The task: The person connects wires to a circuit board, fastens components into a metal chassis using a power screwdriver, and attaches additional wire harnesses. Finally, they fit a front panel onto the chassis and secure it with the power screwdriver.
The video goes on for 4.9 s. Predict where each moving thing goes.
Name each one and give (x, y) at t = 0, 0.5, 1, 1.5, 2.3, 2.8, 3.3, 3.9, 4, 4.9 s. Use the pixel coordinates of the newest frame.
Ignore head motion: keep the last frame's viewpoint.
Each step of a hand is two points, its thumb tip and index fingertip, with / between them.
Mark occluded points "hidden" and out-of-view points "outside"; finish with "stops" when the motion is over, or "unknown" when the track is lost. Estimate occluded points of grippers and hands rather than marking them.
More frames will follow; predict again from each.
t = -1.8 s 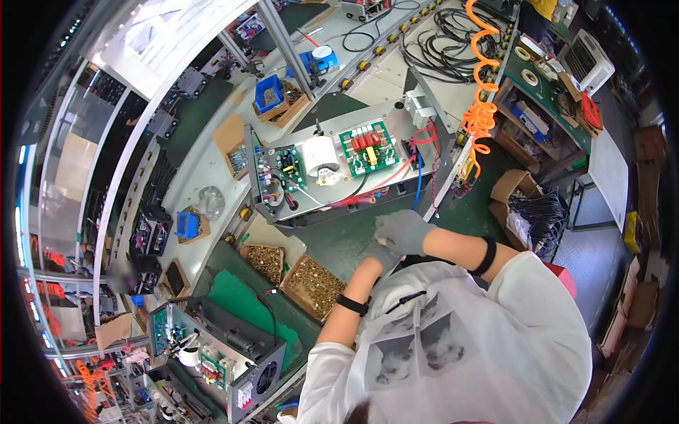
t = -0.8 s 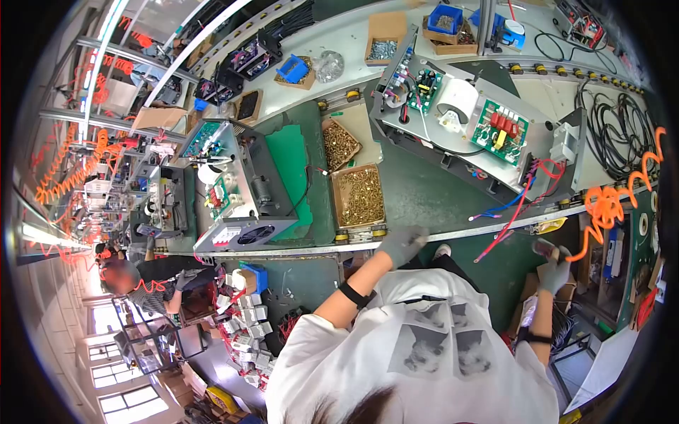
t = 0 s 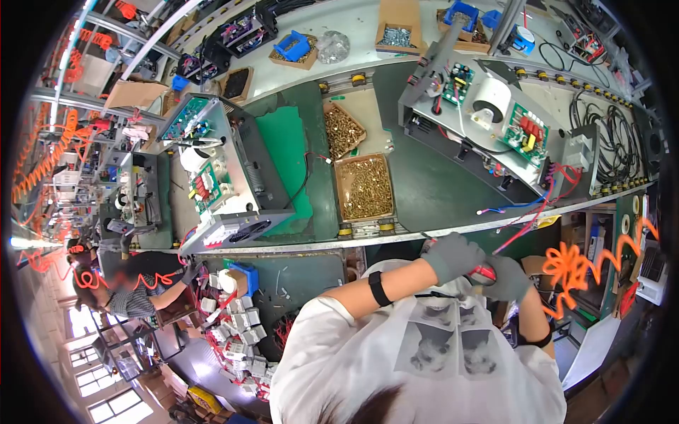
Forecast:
red and silver pneumatic screwdriver: (483, 275) (458, 249) (453, 248) (464, 261) (489, 303) (485, 319) (502, 326) (500, 326) (501, 324) (482, 302)
orange coiled air hose: (568, 265) (547, 274) (540, 261) (536, 285) (560, 337) (549, 364) (541, 381) (531, 381) (531, 380) (532, 361)
thick red wire: (534, 219) (534, 219) (534, 219) (534, 219) (534, 219) (534, 219) (534, 219) (534, 219) (533, 210) (525, 208)
left hand: (465, 259)/(469, 255) (348, 132)/(350, 120) (344, 141)/(340, 129) (336, 130)/(337, 136) (460, 225)/(464, 228) (474, 249)/(469, 252) (488, 248)/(491, 244) (503, 255)/(521, 237) (499, 247)/(513, 227) (489, 205)/(491, 212)
right hand: (479, 284)/(485, 254) (455, 285)/(459, 266) (442, 278)/(451, 266) (451, 293)/(459, 275) (472, 327)/(484, 311) (469, 339)/(481, 324) (483, 341)/(481, 335) (484, 336)/(481, 329) (485, 335)/(482, 328) (462, 317)/(463, 313)

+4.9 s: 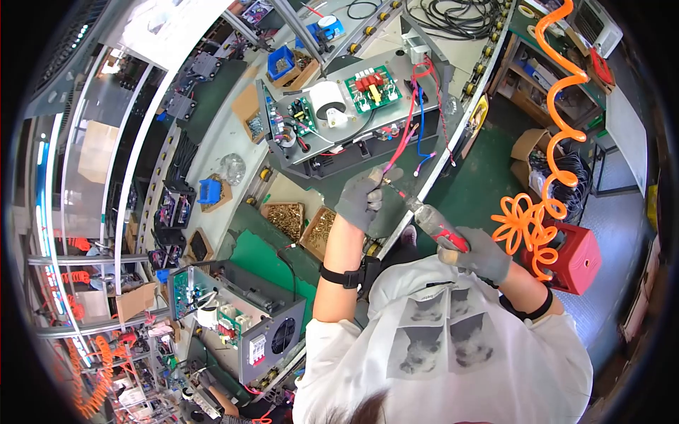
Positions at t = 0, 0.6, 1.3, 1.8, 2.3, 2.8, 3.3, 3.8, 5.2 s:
red and silver pneumatic screwdriver: (443, 231) (447, 238) (405, 219) (369, 162) (363, 162) (354, 170) (349, 161) (400, 198) (430, 227)
orange coiled air hose: (525, 223) (525, 229) (487, 202) (442, 159) (430, 159) (413, 154) (404, 154) (478, 173) (521, 181)
thick red wire: (405, 136) (408, 135) (382, 131) (370, 102) (377, 87) (375, 88) (374, 89) (398, 94) (398, 94)
left hand: (376, 167)/(388, 167) (382, 166)/(401, 172) (351, 178)/(354, 159) (320, 123)/(308, 118) (342, 109)/(318, 85) (342, 111)/(324, 90) (343, 107)/(322, 89) (337, 189)/(335, 180) (374, 200)/(372, 194)
right hand: (442, 257)/(450, 252) (440, 262)/(452, 254) (403, 233)/(410, 241) (362, 175)/(375, 180) (350, 170)/(365, 176) (341, 155)/(348, 171) (334, 158)/(344, 169) (395, 220)/(404, 212) (429, 251)/(440, 240)

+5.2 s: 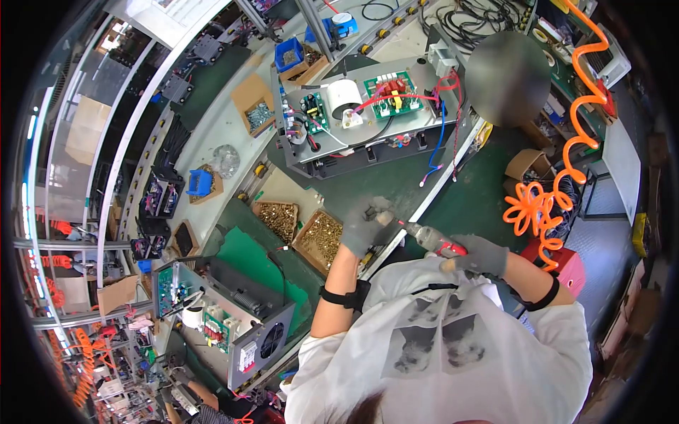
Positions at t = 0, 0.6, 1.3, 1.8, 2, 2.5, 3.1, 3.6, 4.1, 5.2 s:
red and silver pneumatic screwdriver: (442, 244) (452, 208) (502, 38) (422, 11) (402, 14) (392, 30) (385, 38) (385, 42) (364, 56) (330, 66)
orange coiled air hose: (535, 208) (529, 205) (555, 38) outside outside outside outside outside outside (323, 7)
blue wire: (438, 145) (441, 145) (421, 116) (438, 43) (409, 20) (416, 70) (414, 73) (417, 78) (360, 71) (378, 72)
left hand: (387, 211)/(385, 205) (404, 167)/(428, 182) (326, 169)/(320, 157) (365, 35)/(369, 38) (326, 31)/(355, 35) (372, 90)/(354, 66) (376, 85)/(370, 79) (376, 84)/(370, 79) (392, 75)/(364, 71) (342, 87)/(319, 99)
right hand: (442, 268)/(450, 256) (447, 237)/(451, 221) (512, 50)/(501, 47) (443, 17)/(423, 10) (423, 17)/(404, 14) (409, 26)/(394, 28) (403, 33)/(384, 36) (403, 36)/(386, 39) (382, 51)/(367, 50) (338, 58)/(314, 61)

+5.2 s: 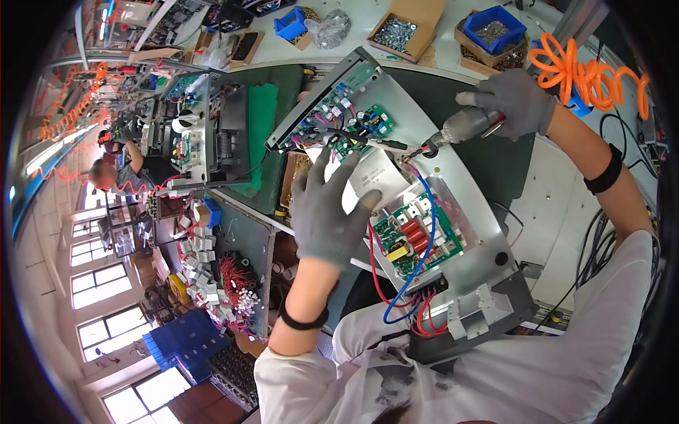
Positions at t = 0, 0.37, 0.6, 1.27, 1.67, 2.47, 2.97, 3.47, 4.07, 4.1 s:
red and silver pneumatic screwdriver: (470, 125) (464, 118) (461, 115) (520, 159) (558, 197) (265, 369) (276, 363) (291, 348) (291, 367) (291, 368)
orange coiled air hose: (576, 76) (575, 57) (568, 49) (580, 66) (650, 238) (157, 255) outside (326, 413) outside outside
blue wire: (428, 244) (419, 247) (426, 247) (419, 247) (394, 250) stops
metal chassis with circuit boards: (401, 207) (404, 201) (403, 200) (397, 199) (398, 210) (389, 195) stops
left hand: (381, 199)/(357, 167) (423, 188)/(368, 149) (432, 184)/(371, 148) (419, 184)/(365, 146) (400, 207)/(360, 152) (261, 350)/(292, 352) (303, 187)/(302, 180) (296, 184)/(299, 180) (284, 167)/(290, 165) (280, 169)/(286, 166)
right hand: (495, 127)/(463, 98) (490, 120)/(454, 92) (489, 113)/(454, 93) (508, 115)/(466, 83) (571, 219)/(568, 178) (237, 351)/(250, 339) (263, 375)/(289, 378) (275, 348)/(300, 345) (274, 361)/(301, 357) (273, 364)/(302, 359)

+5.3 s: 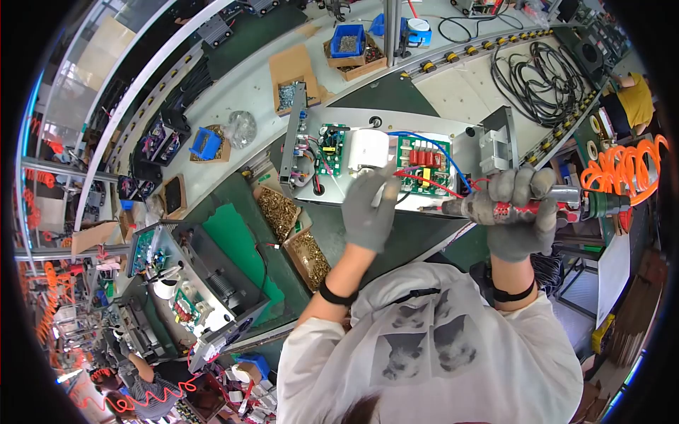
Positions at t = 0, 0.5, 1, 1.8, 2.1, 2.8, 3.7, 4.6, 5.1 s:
red and silver pneumatic screwdriver: (522, 207) (515, 168) (499, 156) (451, 130) (437, 129) (431, 126) (512, 187) (518, 172) (502, 150)
orange coiled air hose: (625, 172) (622, 176) (608, 156) (555, 84) (532, 65) (521, 57) (608, 147) (629, 161) (611, 134)
blue wire: (442, 151) (442, 151) (442, 151) (442, 151) (442, 151) (442, 151) (442, 151) (436, 138) (425, 146)
left hand: (396, 181)/(389, 169) (404, 166)/(403, 157) (404, 166)/(403, 161) (390, 157)/(388, 155) (393, 161)/(391, 152) (384, 147)/(382, 133) (397, 179)/(401, 166) (401, 136)/(392, 136) (399, 145)/(397, 140)
right hand: (553, 205)/(537, 194) (511, 162)/(503, 151) (480, 147)/(477, 140) (411, 130)/(420, 117) (399, 131)/(409, 118) (398, 129)/(405, 113) (513, 180)/(514, 158) (514, 158)/(510, 143) (491, 129)/(493, 122)

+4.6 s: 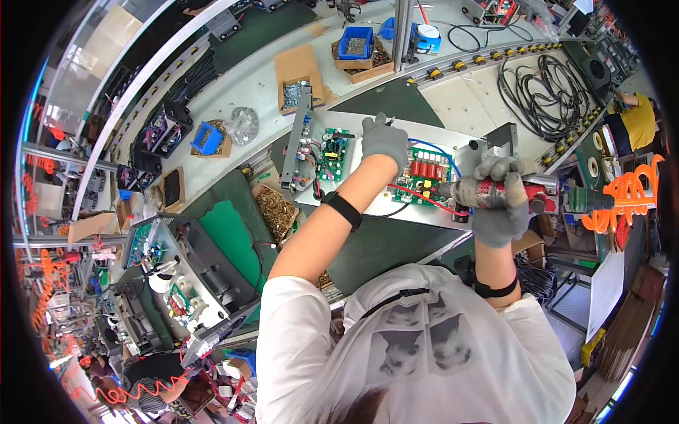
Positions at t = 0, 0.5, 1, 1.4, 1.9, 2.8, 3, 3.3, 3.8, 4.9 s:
red and silver pneumatic screwdriver: (520, 197) (505, 172) (496, 160) (489, 155) (467, 145) (439, 132) (433, 127) (468, 153) (559, 296) (498, 231)
orange coiled air hose: (630, 197) (615, 166) (603, 151) (592, 127) (577, 114) (530, 79) (516, 70) (564, 91) (625, 304) (539, 183)
blue wire: (439, 149) (428, 156) (423, 162) (421, 158) (413, 151) (440, 175) (440, 174) (441, 174) (442, 191) (442, 191)
left hand: (405, 146)/(395, 145) (402, 155)/(401, 150) (400, 167)/(403, 153) (393, 163)/(400, 155) (396, 158)/(401, 150) (389, 163)/(396, 146) (395, 167)/(398, 150) (396, 164)/(397, 149) (367, 226)/(367, 211) (425, 259)/(416, 245)
right hand: (517, 183)/(514, 167) (497, 150)/(499, 142) (482, 139)/(487, 131) (477, 134)/(477, 127) (441, 129)/(452, 119) (407, 125)/(418, 121) (400, 127)/(407, 119) (435, 134)/(445, 118) (567, 286)/(571, 272) (488, 230)/(495, 225)

